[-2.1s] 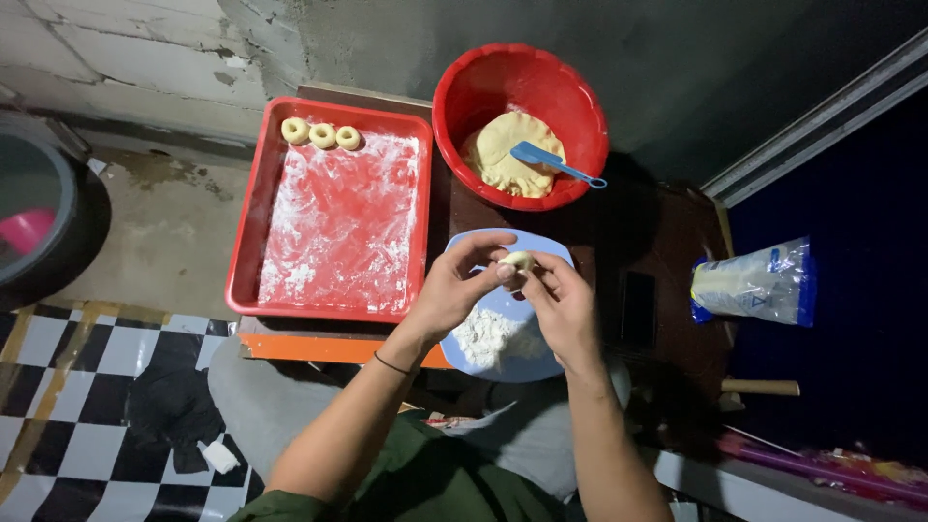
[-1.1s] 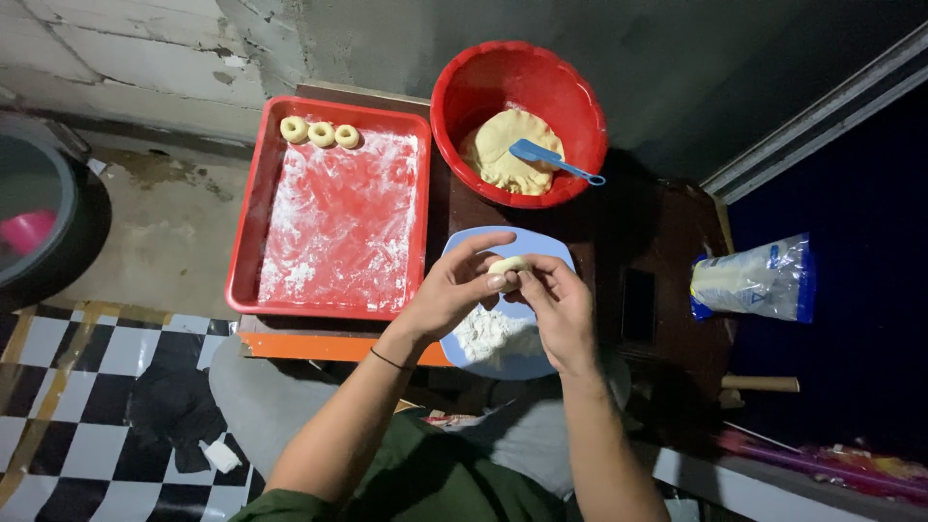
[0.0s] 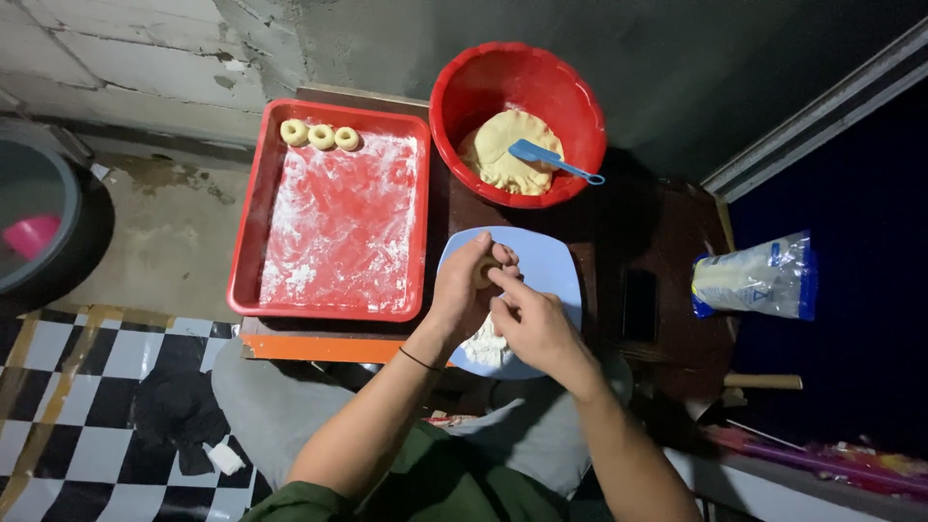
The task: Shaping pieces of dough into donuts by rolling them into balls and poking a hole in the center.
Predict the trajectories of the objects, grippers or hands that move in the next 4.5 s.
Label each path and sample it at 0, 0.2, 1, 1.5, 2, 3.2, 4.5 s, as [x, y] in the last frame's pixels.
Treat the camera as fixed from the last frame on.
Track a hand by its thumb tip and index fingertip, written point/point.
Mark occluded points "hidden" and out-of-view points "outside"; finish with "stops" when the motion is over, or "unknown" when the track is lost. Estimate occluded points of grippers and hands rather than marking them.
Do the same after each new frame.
pale dough ring: [486, 271] [485, 272] [516, 270] [532, 268] hidden [542, 284] [541, 283]
left hand: [482, 230]/[503, 257] [480, 226]/[499, 255] [507, 228]/[525, 254] [526, 227]/[546, 255] [547, 235]/[563, 259] [540, 235]/[568, 269] [537, 286]/[535, 274]
right hand: [499, 302]/[486, 272] [503, 314]/[483, 281] [510, 324]/[508, 274] [522, 322]/[516, 274] [534, 321]/[533, 263] [563, 306]/[558, 281] [551, 291]/[555, 263]

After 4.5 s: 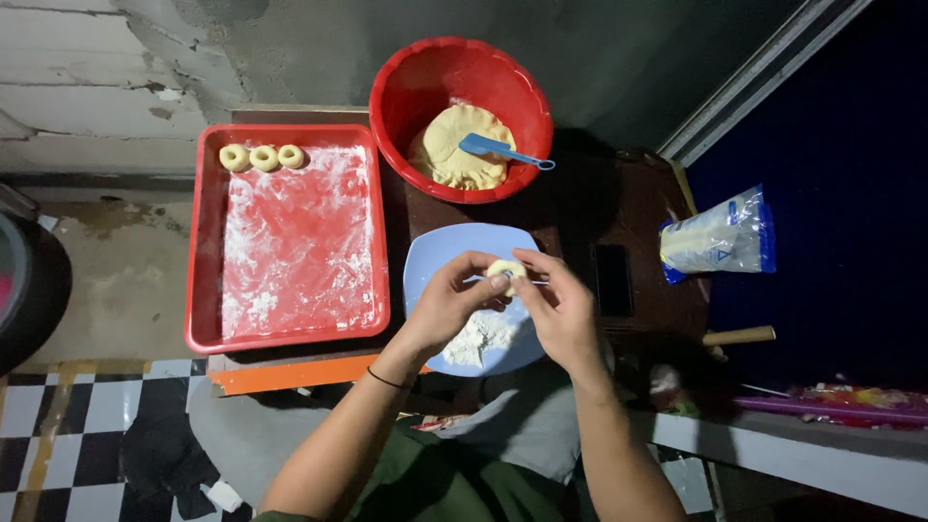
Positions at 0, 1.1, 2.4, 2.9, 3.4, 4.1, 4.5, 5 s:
pale dough ring: [506, 274] [507, 270] [506, 278] [501, 277] [500, 279] [445, 293] [431, 283] [464, 274]
left hand: [502, 277]/[501, 265] [497, 278]/[496, 265] [487, 262]/[497, 256] [489, 259]/[497, 255] [484, 265]/[494, 258] [441, 260]/[458, 268] [422, 247]/[447, 252] [454, 241]/[477, 229]
right hand: [516, 280]/[516, 252] [518, 275]/[516, 247] [520, 275]/[517, 250] [514, 278]/[512, 257] [514, 273]/[512, 256] [485, 283]/[500, 254] [506, 306]/[488, 256] [509, 273]/[507, 246]

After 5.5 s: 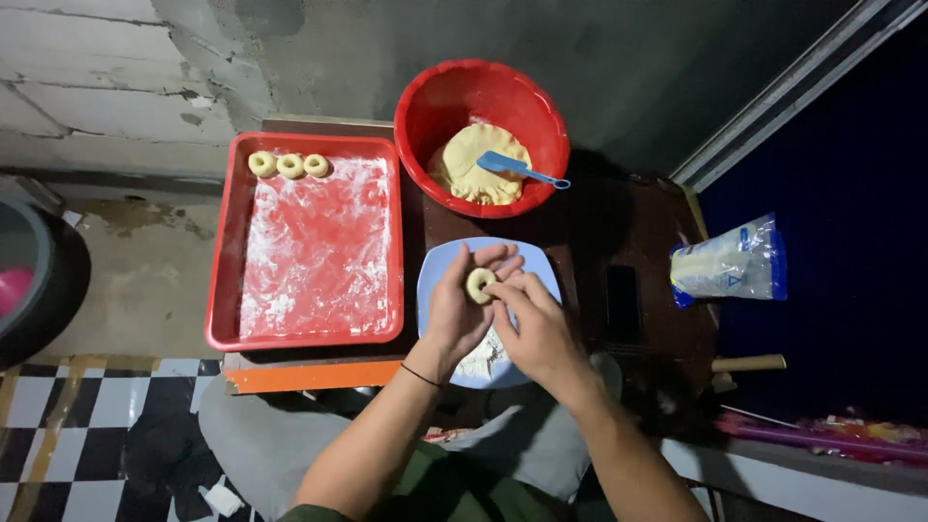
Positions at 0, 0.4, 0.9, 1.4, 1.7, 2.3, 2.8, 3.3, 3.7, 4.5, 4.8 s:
pale dough ring: [481, 286] [484, 288] [487, 291] [493, 292] [492, 282] [485, 287] [479, 291] [393, 255] [358, 227] [327, 154] [328, 156]
left hand: [460, 246]/[500, 246] [487, 249]/[510, 263] [488, 247]/[514, 266] [487, 256]/[502, 280] [481, 249]/[507, 269] [485, 251]/[491, 277] [460, 241]/[507, 231] [389, 313]/[390, 304] [391, 331]/[386, 319] [377, 325]/[373, 316] [381, 324]/[377, 316]
right hand: [494, 301]/[483, 290] [493, 326]/[489, 282] [509, 315]/[484, 290] [509, 324]/[489, 293] [501, 332]/[499, 284] [493, 336]/[485, 301] [471, 296]/[477, 273] [392, 259]/[393, 243] [369, 235]/[362, 231] [329, 151]/[345, 147] [332, 147]/[329, 149]

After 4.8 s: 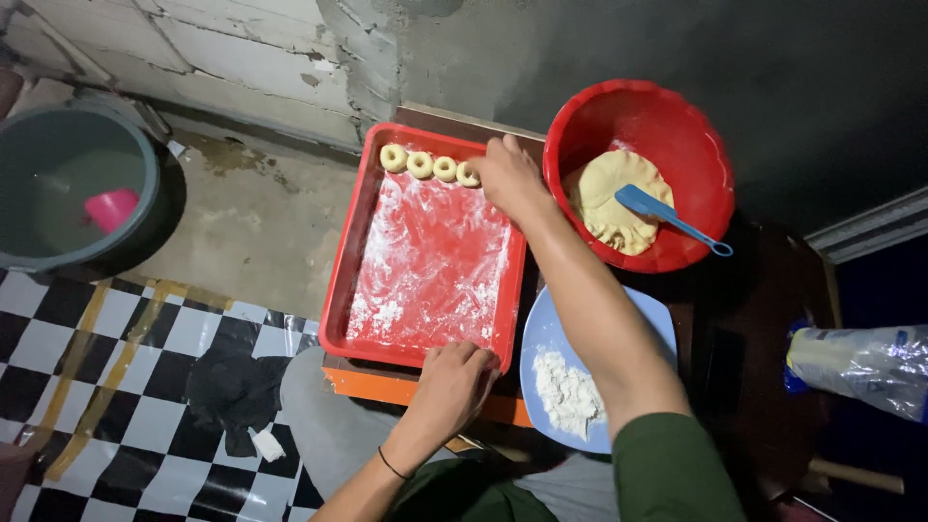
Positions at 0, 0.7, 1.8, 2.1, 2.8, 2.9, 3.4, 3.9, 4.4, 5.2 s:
pale dough ring: [468, 174] [476, 191] stops
blue plastic spatula: [667, 216] [667, 216] [667, 216] [663, 209] [654, 193] [653, 191] [618, 212] [626, 207] [604, 223] [670, 264]
left hand: [495, 370]/[492, 360] [697, 394]/[710, 350] [585, 271]/[581, 242] [580, 263]/[581, 236] [587, 213]/[601, 200] [591, 209]/[598, 197] [588, 193]/[606, 167] [598, 196]/[611, 186] [624, 189]/[629, 184] [653, 286]/[636, 255]
right hand: [477, 168]/[470, 167] [684, 321]/[664, 282] [553, 206]/[566, 210] [604, 214]/[600, 193] [652, 234]/[644, 225] [659, 219]/[654, 214] [618, 212]/[626, 199] [615, 213]/[605, 214] [593, 228]/[579, 245] [643, 289]/[652, 271]

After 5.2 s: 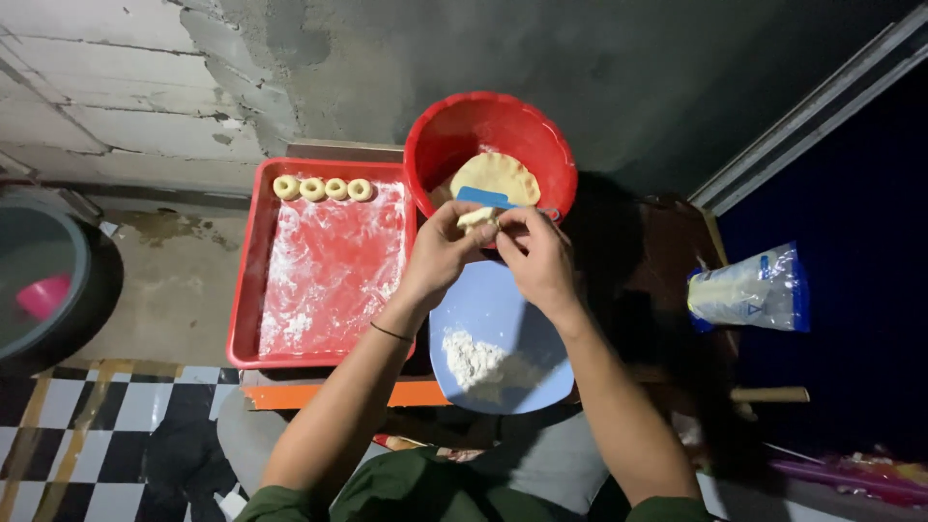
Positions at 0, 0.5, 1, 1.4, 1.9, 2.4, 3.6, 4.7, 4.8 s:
small piece of dough: [477, 218] [476, 235] [432, 242] [437, 257] hidden hidden hidden hidden [511, 317]
left hand: [498, 227]/[486, 207] [499, 245]/[481, 227] [443, 225]/[440, 217] [455, 241]/[462, 220] [496, 283]/[507, 276] [472, 384]/[458, 383] [467, 375]/[440, 362] stops
right hand: [495, 233]/[500, 217] [493, 252]/[493, 237] [516, 190]/[516, 180] [500, 203]/[497, 182] [451, 359]/[463, 291] [535, 294]/[538, 276] [508, 306]/[515, 277] [490, 327]/[495, 294] [506, 324]/[507, 290]

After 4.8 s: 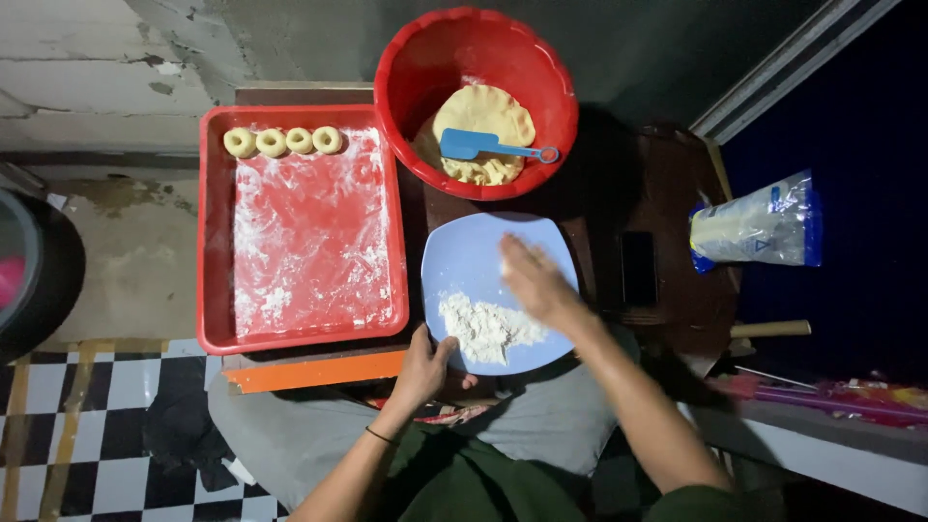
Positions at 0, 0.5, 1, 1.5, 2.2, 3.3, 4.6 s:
right hand: [499, 275]/[499, 239] [505, 254]/[507, 222] [508, 271]/[507, 235] [500, 263]/[494, 233] [516, 271]/[520, 279] [525, 286]/[505, 258] [517, 283]/[499, 249]

